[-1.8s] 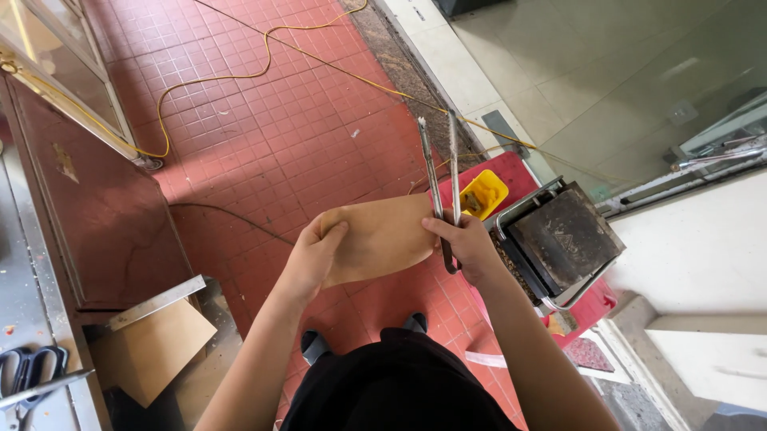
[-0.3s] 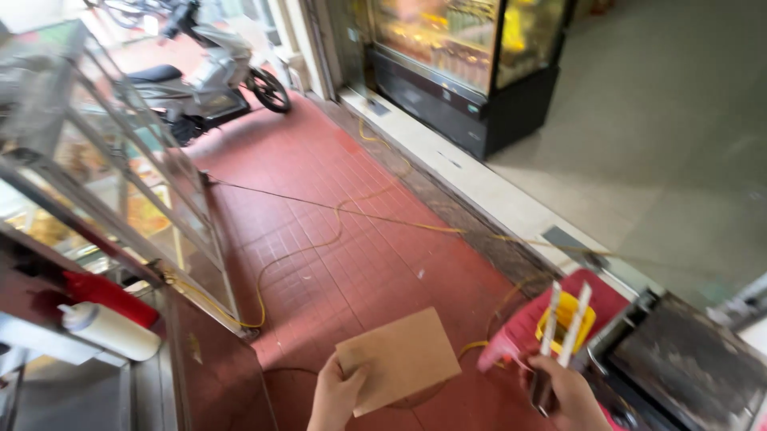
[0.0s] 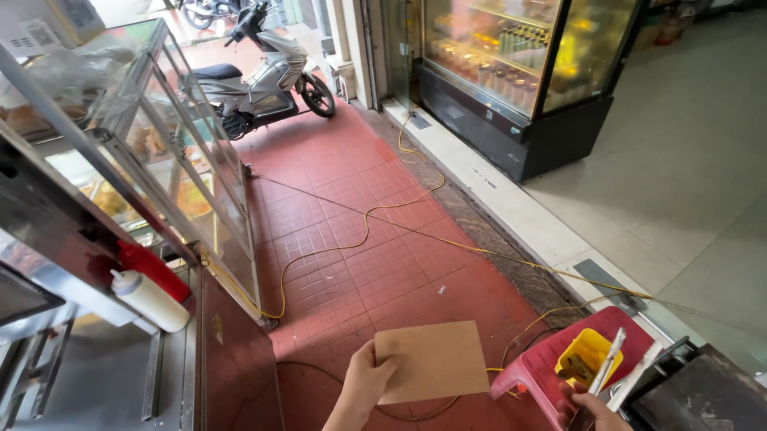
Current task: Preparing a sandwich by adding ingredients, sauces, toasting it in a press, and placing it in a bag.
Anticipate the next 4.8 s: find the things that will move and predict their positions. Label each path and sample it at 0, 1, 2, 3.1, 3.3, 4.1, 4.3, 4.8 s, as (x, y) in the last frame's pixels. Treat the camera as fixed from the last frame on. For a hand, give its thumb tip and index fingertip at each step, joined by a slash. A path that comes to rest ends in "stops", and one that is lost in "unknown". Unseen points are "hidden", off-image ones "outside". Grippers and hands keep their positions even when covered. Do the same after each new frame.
brown paper sheet: (431, 362) (434, 358) (562, 376) (548, 401) (525, 323) (496, 324) (529, 356) (526, 423)
metal tongs: (611, 381) (592, 370) outside outside outside (632, 410) outside outside
left hand: (395, 357)/(395, 339) (400, 354)/(400, 339) (531, 344)/(532, 334) (537, 351)/(528, 354) (497, 289)/(490, 293) (475, 290)/(468, 294) (525, 313)/(516, 316) (551, 392)/(543, 392)
right hand: (575, 392)/(570, 381) (568, 379)/(562, 371) outside outside outside (602, 412)/(596, 407) outside outside

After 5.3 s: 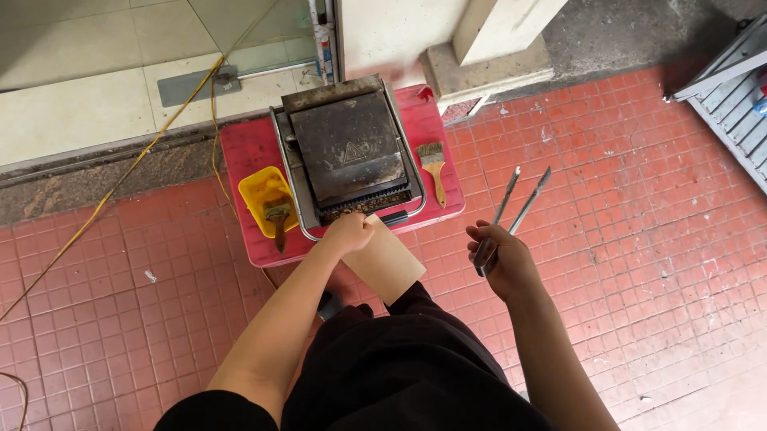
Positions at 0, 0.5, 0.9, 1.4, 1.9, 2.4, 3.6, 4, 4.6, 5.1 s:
brown paper sheet: (385, 261) (386, 262) (385, 263) (386, 265) (387, 266) (388, 267) (386, 265) (382, 270) (334, 99) (319, 78)
metal tongs: (509, 221) (502, 215) (501, 213) (499, 213) (499, 214) (500, 215) (503, 218) (505, 219) (422, 215) (393, 186)
sandwich press lid: (348, 146) (348, 146) (348, 146) (348, 146) (348, 146) (348, 146) (348, 146) (347, 149) (373, 52) (367, 35)
left hand: (366, 226)/(364, 230) (365, 228)/(362, 230) (363, 230)/(361, 232) (364, 231)/(362, 233) (366, 233)/(364, 234) (370, 235)/(367, 236) (370, 236)/(369, 233) (375, 244)/(374, 241) (328, 50)/(322, 57) (310, 11)/(308, 22)
right hand: (482, 229)/(479, 224) (477, 224)/(472, 219) (476, 223)/(472, 219) (473, 223)/(469, 218) (474, 224)/(469, 220) (473, 225)/(469, 222) (476, 228)/(471, 225) (481, 234)/(477, 229) (432, 235)/(435, 236) (402, 200)/(407, 193)

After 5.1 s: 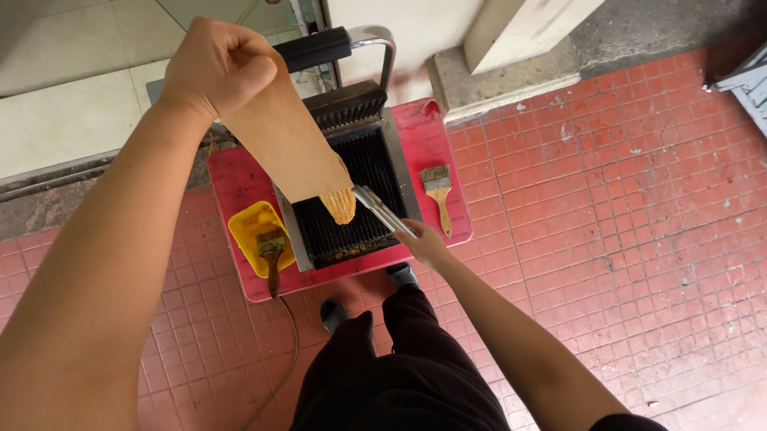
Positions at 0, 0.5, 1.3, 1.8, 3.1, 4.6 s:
brown paper sheet: (282, 138) (282, 141) (287, 153) (327, 253) outside outside
metal tongs: (386, 214) (374, 195) (362, 205) (488, 258) outside outside
sandwich press lid: (330, 96) (329, 92) (335, 97) (330, 159) (320, 298) hidden
toasted sandwich: (337, 192) (337, 192) (324, 184) (459, 205) (216, 387) outside
left hand: (264, 65)/(265, 75) (260, 71)/(268, 77) (255, 85)/(266, 92) (315, 222)/(314, 216) outside outside
right hand: (395, 232)/(402, 220) (381, 216)/(384, 199) (372, 226)/(374, 211) (482, 277)/(486, 260) (310, 390)/(283, 362) outside

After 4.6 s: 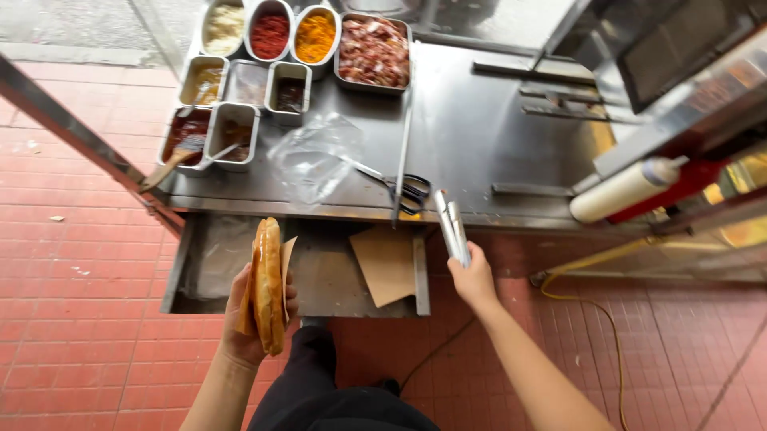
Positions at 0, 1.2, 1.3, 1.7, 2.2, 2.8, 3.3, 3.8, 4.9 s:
brown paper sheet: (266, 287) (326, 146) (322, 141) (344, 143) (433, 221) (476, 277) (491, 270) (216, 153) (34, 183)
metal tongs: (452, 230) (423, 118) stops
toasted sandwich: (268, 285) (324, 151) (320, 145) (342, 139) (447, 211) (483, 287) (495, 267) (217, 150) (36, 192)
clear plastic bag: (315, 158) (288, 100) (287, 99) (331, 134) (447, 194) (547, 294) (548, 285) (253, 138) outside
left hand: (246, 264)/(278, 260) (291, 146)/(271, 145) (283, 145)/(270, 137) (297, 184)/(296, 163) (439, 180)/(447, 149) (495, 265)/(499, 289) (505, 255)/(507, 261) (297, 159)/(313, 143) (50, 181)/(73, 163)
right hand: (452, 260)/(464, 244) (328, 140)/(326, 145) (326, 135)/(320, 141) (347, 140)/(353, 141) (448, 222)/(462, 213) (518, 348)/(525, 324) (557, 311)/(588, 293) (534, 234)/(536, 216) (366, 174)/(362, 168)

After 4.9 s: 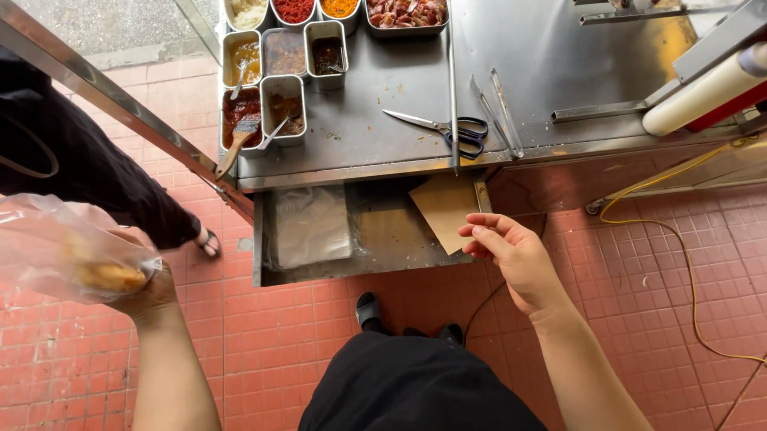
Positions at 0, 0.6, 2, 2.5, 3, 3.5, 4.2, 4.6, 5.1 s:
brown paper sheet: (102, 261) (114, 265) (394, 220) (359, 189) (332, 128) (323, 130) (361, 130) stops
toasted sandwich: (105, 271) (122, 276) (400, 219) (360, 189) (328, 131) (320, 132) (359, 132) stops
clear plastic bag: (69, 249) (81, 260) (411, 214) (367, 176) (349, 126) (345, 132) (383, 134) stops
left hand: (118, 256)/(136, 230) (102, 280)/(116, 251) (392, 187)/(409, 198) (345, 137)/(373, 148) (320, 94)/(333, 100) (319, 96)/(302, 100) (362, 108)/(361, 88) (434, 143)/(443, 127) (441, 182)/(443, 171)
right hand: (479, 231)/(469, 221) (484, 227)/(474, 225) (450, 194)/(460, 188) (402, 112)/(405, 106) (401, 96)/(406, 82) (414, 106)/(415, 101) (424, 121)/(425, 117) (500, 179)/(502, 175) (547, 242)/(547, 238)

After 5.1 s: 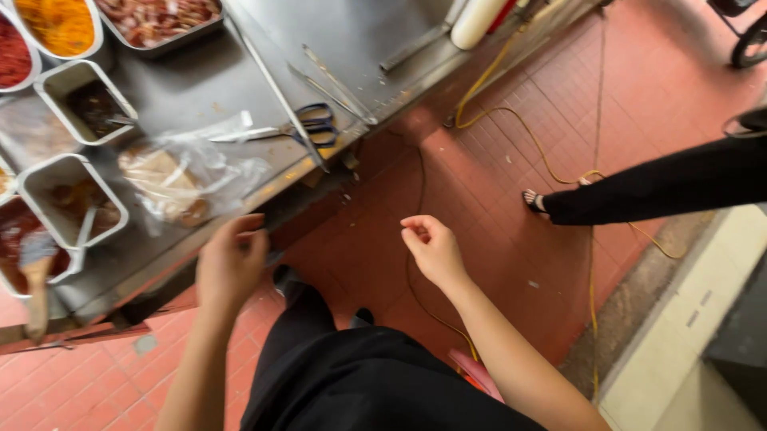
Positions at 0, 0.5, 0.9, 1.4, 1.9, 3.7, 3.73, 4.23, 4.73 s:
long metal rod: (273, 86) (273, 86) (273, 86) (259, 34) (268, 33) outside outside outside outside
left hand: (265, 232)/(262, 217) (220, 233)/(220, 224) (206, 181)/(209, 174) (163, 158)/(165, 154) (208, 108)/(207, 103) unknown
right hand: (405, 228)/(403, 222) (328, 211)/(327, 205) (305, 167)/(309, 159) (296, 106)/(305, 95) (286, 91)/(288, 90) outside outside outside outside

